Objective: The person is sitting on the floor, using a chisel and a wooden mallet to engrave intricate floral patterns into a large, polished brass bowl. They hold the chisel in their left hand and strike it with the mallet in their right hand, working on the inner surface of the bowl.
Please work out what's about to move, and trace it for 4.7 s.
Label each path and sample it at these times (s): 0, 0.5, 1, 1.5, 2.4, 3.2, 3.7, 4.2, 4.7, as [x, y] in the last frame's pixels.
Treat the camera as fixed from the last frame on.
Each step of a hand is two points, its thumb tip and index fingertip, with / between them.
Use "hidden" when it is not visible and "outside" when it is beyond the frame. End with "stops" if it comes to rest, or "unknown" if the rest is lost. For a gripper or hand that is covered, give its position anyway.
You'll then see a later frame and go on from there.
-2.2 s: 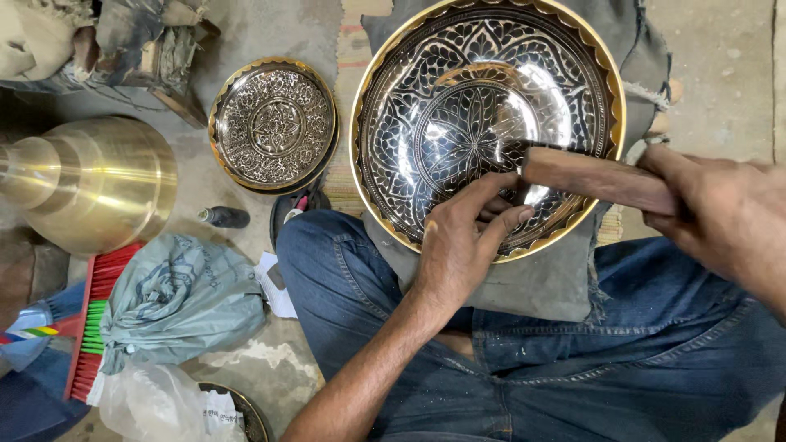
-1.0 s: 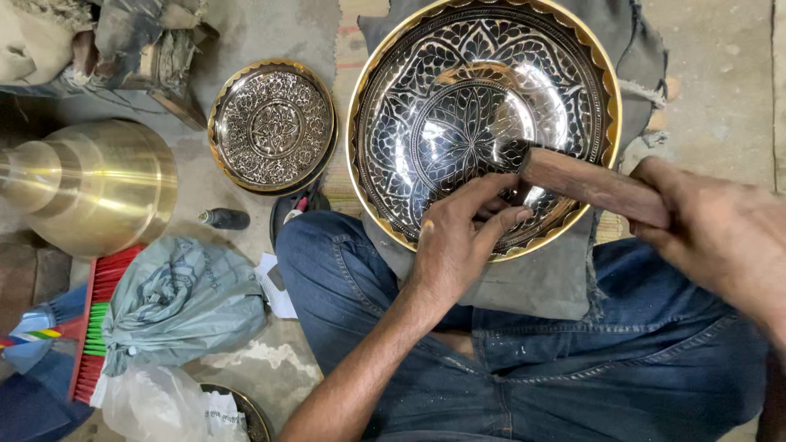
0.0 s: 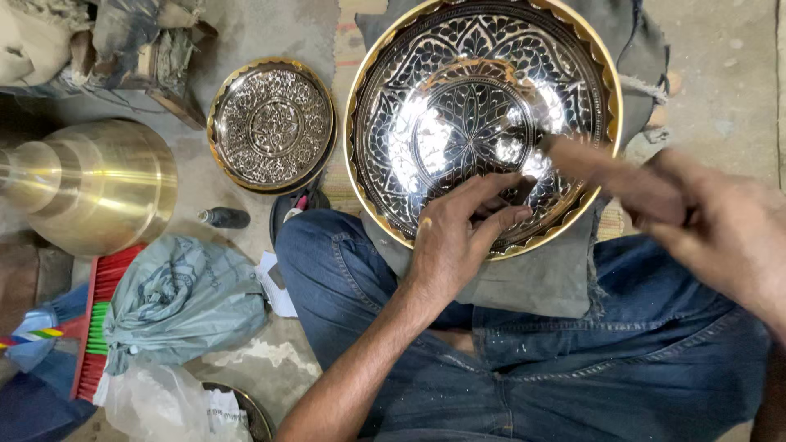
wooden mallet stick: [621, 179] [642, 165] [651, 155] [648, 171] [644, 183] [594, 224] [627, 223] [599, 233] [597, 232]
small metal chisel: [522, 189] [521, 191] [522, 192] [521, 194] [520, 200] [514, 207] [517, 208] [514, 209] [501, 204]
left hand: [522, 218]/[519, 182] [522, 215]/[520, 180] [518, 220]/[519, 186] [518, 220]/[518, 186] [514, 226]/[514, 190] [513, 228]/[520, 191] [509, 233]/[517, 198] [507, 231]/[517, 198] [496, 224]/[506, 196]
right hand: [646, 223]/[646, 182] [635, 215]/[658, 187] [631, 216]/[657, 185] [627, 224]/[647, 190] [626, 240]/[664, 215] [626, 269]/[641, 236] [616, 265]/[652, 241] [617, 282]/[648, 244] [624, 278]/[643, 240]

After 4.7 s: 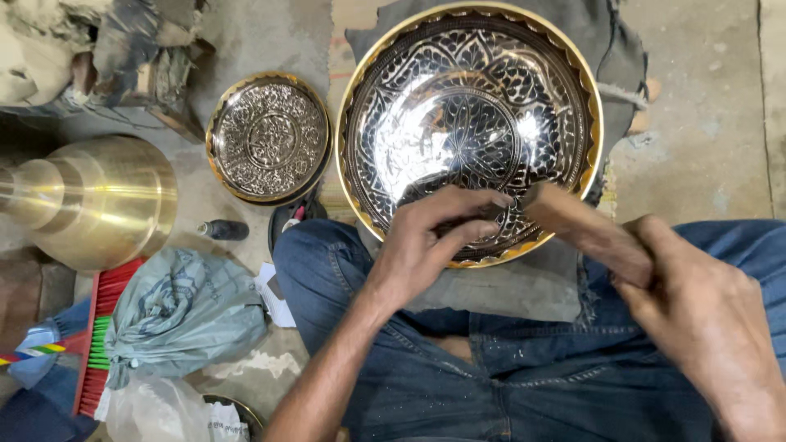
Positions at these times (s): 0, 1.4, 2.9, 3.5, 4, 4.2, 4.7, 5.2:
wooden mallet stick: [592, 235] [581, 186] [583, 184] [635, 72] [657, 140] [652, 151] [566, 172] [564, 175]
small metal chisel: [495, 210] [436, 227] [430, 228] [435, 227] [462, 189] [463, 181] [472, 182] [479, 182]
large engraved brass bowl: [469, 135] [468, 143] [468, 143] [468, 145] [494, 141] [495, 141] [500, 134] [500, 134]
left hand: [490, 230]/[499, 201] [449, 238]/[438, 216] [446, 239]/[432, 218] [447, 239]/[433, 218] [473, 202]/[461, 180] [470, 194]/[456, 176] [474, 200]/[467, 173] [480, 204]/[471, 172]
right hand: [620, 280]/[637, 241] [552, 222]/[567, 190] [555, 221]/[566, 194] [586, 123]/[614, 114] [608, 175]/[642, 187] [625, 200]/[667, 192] [609, 213]/[604, 148] [601, 206]/[607, 156]

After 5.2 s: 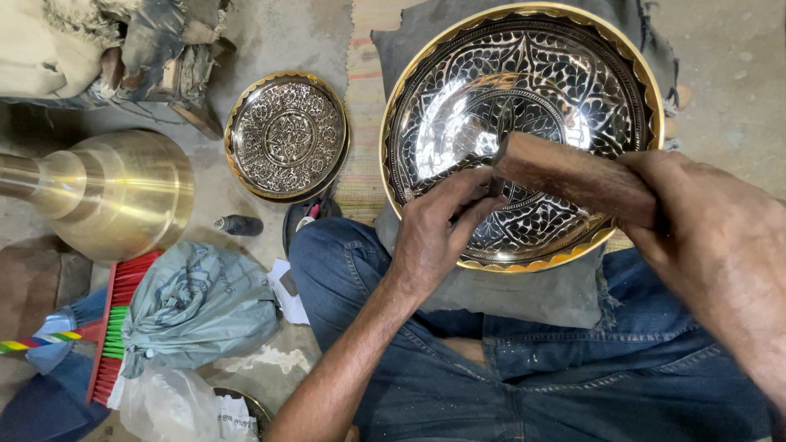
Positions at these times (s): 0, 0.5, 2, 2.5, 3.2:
wooden mallet stick: [583, 180] [584, 184] [569, 193] [611, 150] [559, 198]
right hand: [620, 213]/[628, 163] [618, 216]/[628, 175] [624, 232]/[639, 205] [620, 213]/[651, 169] [619, 234]/[633, 211]

